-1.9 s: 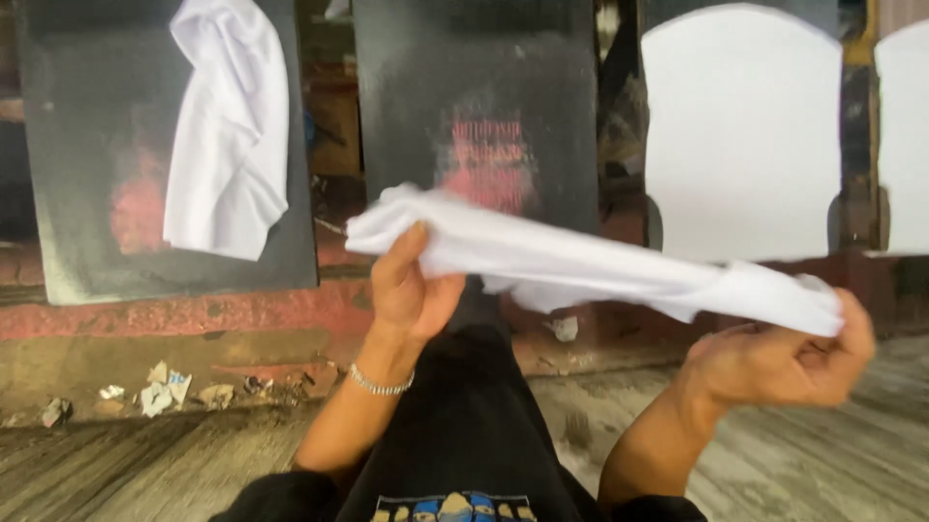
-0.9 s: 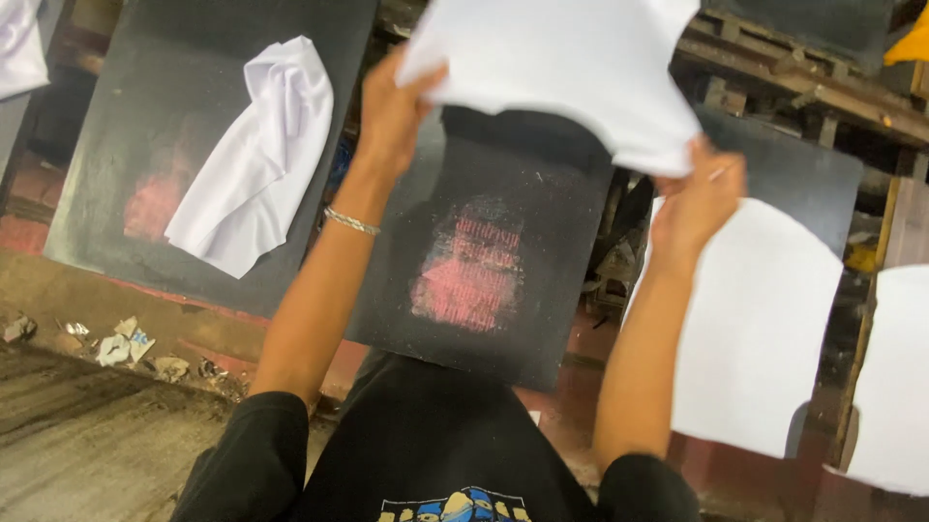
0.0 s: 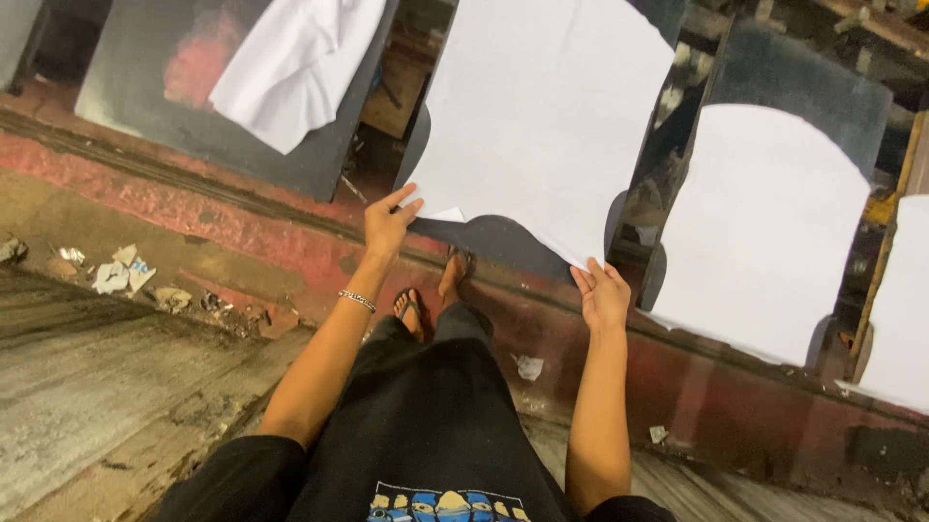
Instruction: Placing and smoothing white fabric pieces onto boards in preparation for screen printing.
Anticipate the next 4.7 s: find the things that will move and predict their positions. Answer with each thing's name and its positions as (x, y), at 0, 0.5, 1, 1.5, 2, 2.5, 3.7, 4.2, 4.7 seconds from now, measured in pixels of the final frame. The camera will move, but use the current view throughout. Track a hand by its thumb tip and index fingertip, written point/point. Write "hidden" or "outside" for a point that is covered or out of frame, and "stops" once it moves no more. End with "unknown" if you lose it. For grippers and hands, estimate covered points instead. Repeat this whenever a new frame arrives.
white fabric shirt panel: (530, 116) (526, 169) (525, 151) (520, 130) (531, 131) (515, 126) stops
white fabric shirt panel: (298, 65) (298, 65) (298, 65) (298, 65) (298, 65) (344, 85) (299, 185) (290, 164) outside
left hand: (421, 202)/(414, 183) (409, 242)/(399, 223) (398, 244)/(389, 230) (441, 33)/(426, 32) (446, 5)/(444, 9) outside (165, 164)/(187, 178) outside outside
right hand: (589, 259)/(590, 260) (578, 302)/(580, 299) (581, 302)/(589, 301) (655, 103)/(663, 104) (662, 102)/(660, 101) (556, 86)/(548, 75) (225, 181)/(245, 195) (395, 194)/(423, 184) outside

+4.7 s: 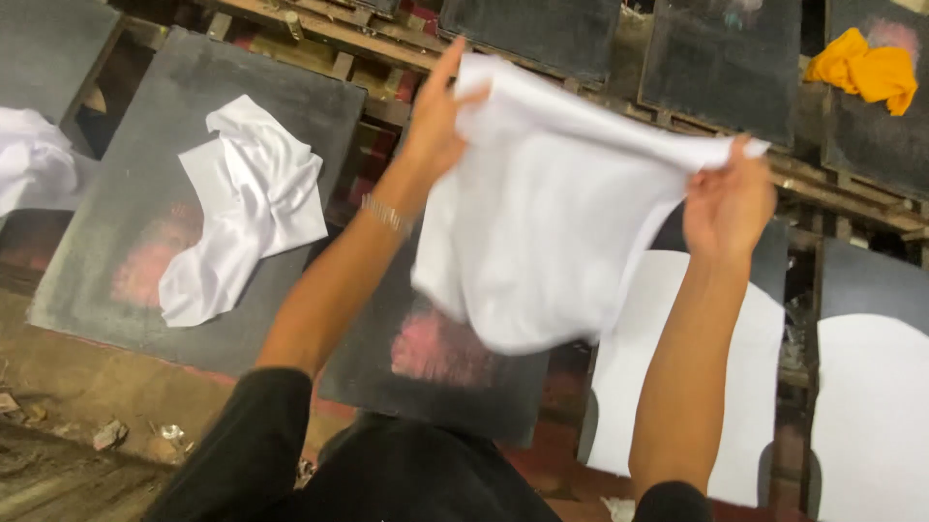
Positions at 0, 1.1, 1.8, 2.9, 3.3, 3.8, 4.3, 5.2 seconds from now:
white fabric shirt panel: (552, 210) (483, 243) (458, 326) (458, 319) stops
white fabric shirt panel: (244, 203) (244, 203) (244, 203) (244, 203) (244, 203) (251, 223) (177, 276) (15, 313)
left hand: (481, 121)/(461, 58) (379, 331)/(374, 309) (343, 430)/(338, 403) (454, 263)/(450, 233) (386, 181)/(368, 154) (239, 159)/(224, 168) (62, 302)/(75, 294) outside
right hand: (736, 157)/(739, 171) (537, 371)/(545, 371) (511, 474)/(515, 480) (485, 265)/(495, 245) (504, 222)/(527, 205) (305, 311)/(307, 310) (135, 305)/(104, 298) (60, 380)/(78, 378)

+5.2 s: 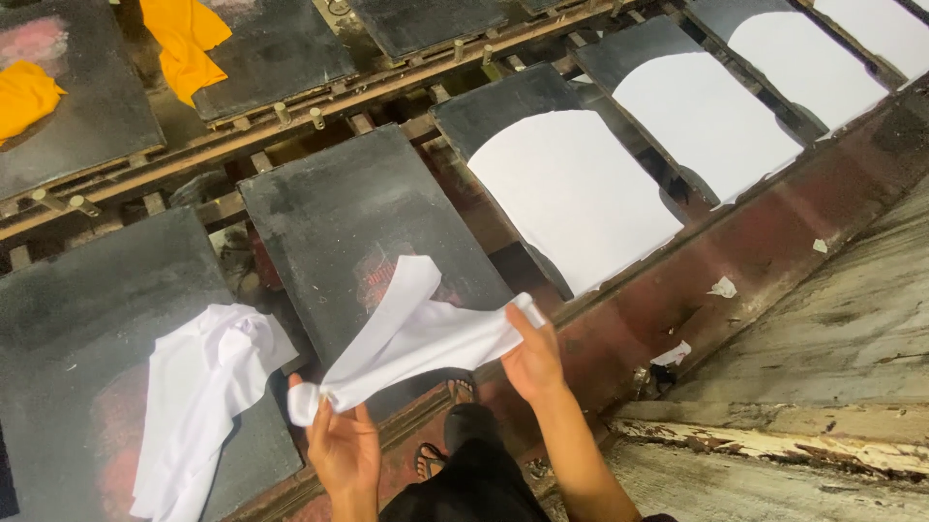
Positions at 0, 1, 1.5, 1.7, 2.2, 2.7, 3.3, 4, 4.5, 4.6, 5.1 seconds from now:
white fabric shirt panel: (414, 336) (329, 103) (348, 167) (355, 191) (385, 251) (406, 288) (397, 287) (399, 279) (384, 260) stops
left hand: (329, 401)/(302, 376) (218, 87)/(198, 79) (317, 239)/(304, 237) (333, 287)/(318, 285) (357, 363)/(337, 358) (380, 413)/(359, 408) (357, 430)/(350, 428) (284, 257)/(280, 261) (264, 256)/(258, 259) (266, 252)/(254, 251) (254, 259)/(252, 268)
right hand: (504, 310)/(505, 309) (458, 2)/(447, 11) (456, 188)/(458, 198) (467, 226)/(467, 233) (495, 285)/(500, 291) (522, 324)/(525, 327) (538, 315)/(540, 324) (436, 178)/(438, 185) stops

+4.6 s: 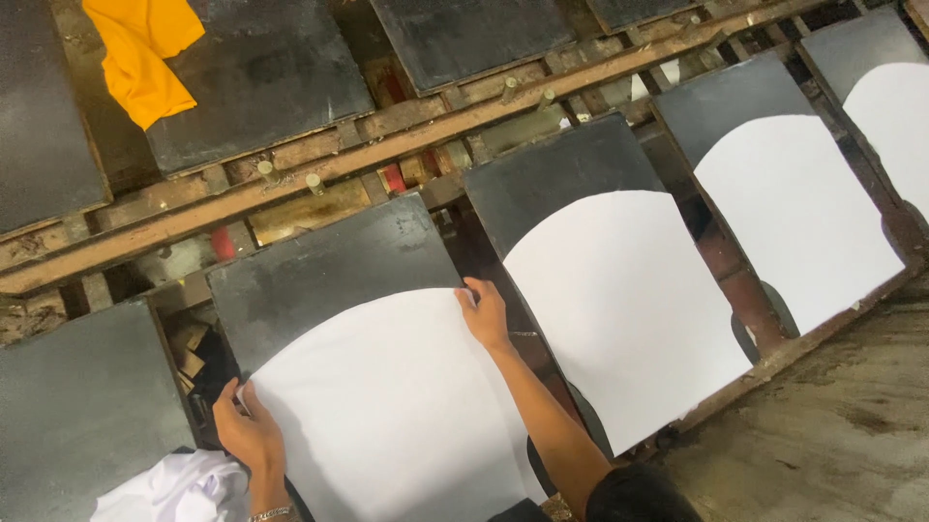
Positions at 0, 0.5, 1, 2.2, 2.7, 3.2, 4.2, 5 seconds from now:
white fabric shirt panel: (395, 409) (388, 418) (395, 419) (403, 433) (392, 438) (377, 443) (391, 473) (391, 473)
white fabric shirt panel: (174, 493) (174, 493) (174, 493) (174, 493) (174, 493) (174, 493) outside outside
left hand: (244, 385)/(230, 380) (229, 391)/(227, 395) (238, 377)/(238, 381) (305, 479)/(296, 487) (303, 507)/(297, 512) outside outside outside
right hand: (462, 289)/(466, 281) (465, 285)/(468, 288) (470, 274)/(472, 278) (426, 498)/(450, 455) (379, 491)/(395, 451) (290, 368)/(301, 329) outside outside

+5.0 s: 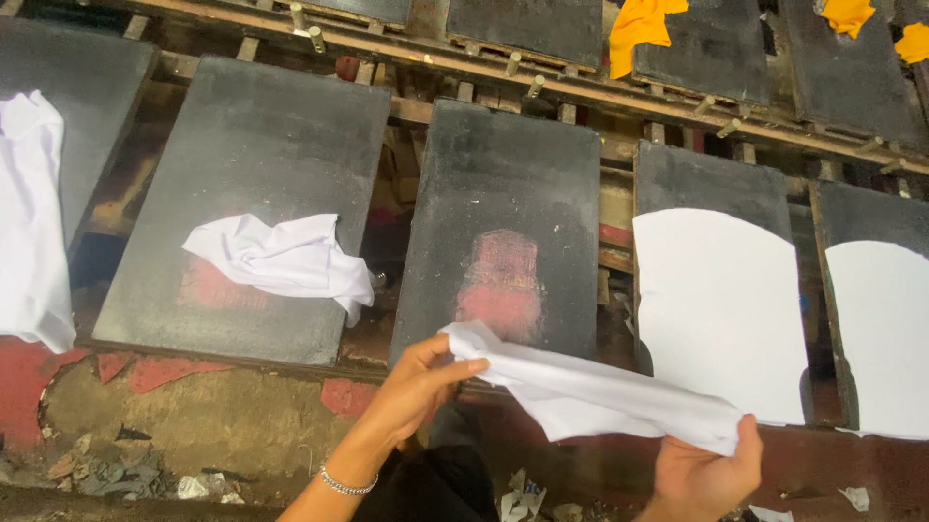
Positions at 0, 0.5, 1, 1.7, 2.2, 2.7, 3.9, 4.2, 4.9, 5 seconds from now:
white fabric shirt panel: (595, 391) (511, 229) (520, 73) (523, 111) (593, 197) (584, 95) (505, 311) (500, 321) (506, 286) (508, 276)
left hand: (485, 371)/(487, 361) (467, 123)/(463, 124) (515, 56)/(498, 22) (551, 26)/outside (500, 55)/(503, 47) (491, 86)/(480, 74) (416, 376)/(410, 363) (410, 389)/(404, 376) (414, 318)/(404, 313) (423, 302)/(408, 298)
right hand: (742, 418)/(731, 395) (673, 167)/(660, 162) (614, 135)/(606, 131) (571, 213)/(572, 205) (694, 142)/(703, 146) (682, 159)/(688, 149) (581, 412)/(583, 398) (581, 425)/(584, 411) (601, 351)/(609, 349) (589, 336)/(604, 334)

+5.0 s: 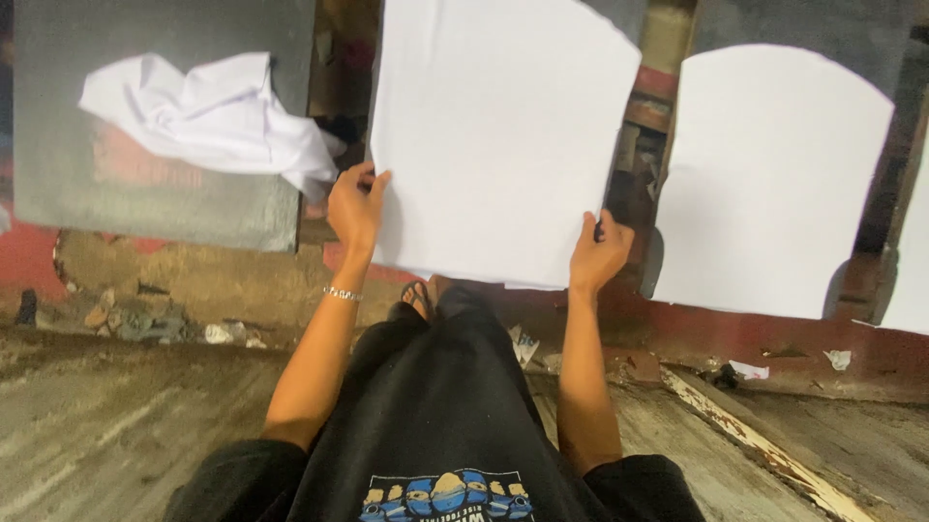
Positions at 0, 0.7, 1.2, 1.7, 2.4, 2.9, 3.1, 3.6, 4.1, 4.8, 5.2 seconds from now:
white fabric shirt panel: (496, 142) (497, 135) (490, 113) (458, 140) stops
white fabric shirt panel: (211, 116) (211, 116) (211, 116) (211, 116) (149, 161) (195, 232) (225, 260) outside outside outside (152, 72)
left hand: (386, 178)/(368, 172) (373, 175)/(356, 177) outside (325, 3)/outside outside/(35, 136) (83, 300)/(119, 284) (103, 328)/(133, 325) outside outside (54, 88)/(43, 56) (17, 194)/(11, 167)
right hand: (591, 218)/(609, 217) (602, 218)/(612, 220) (542, 157)/(550, 144) (481, 155)/(487, 139) (91, 166)/(95, 176) (189, 242)/(237, 234) (265, 303)/(300, 306) (186, 223)/(244, 154) outside (280, 122)/(303, 125) (285, 214)/(306, 215)

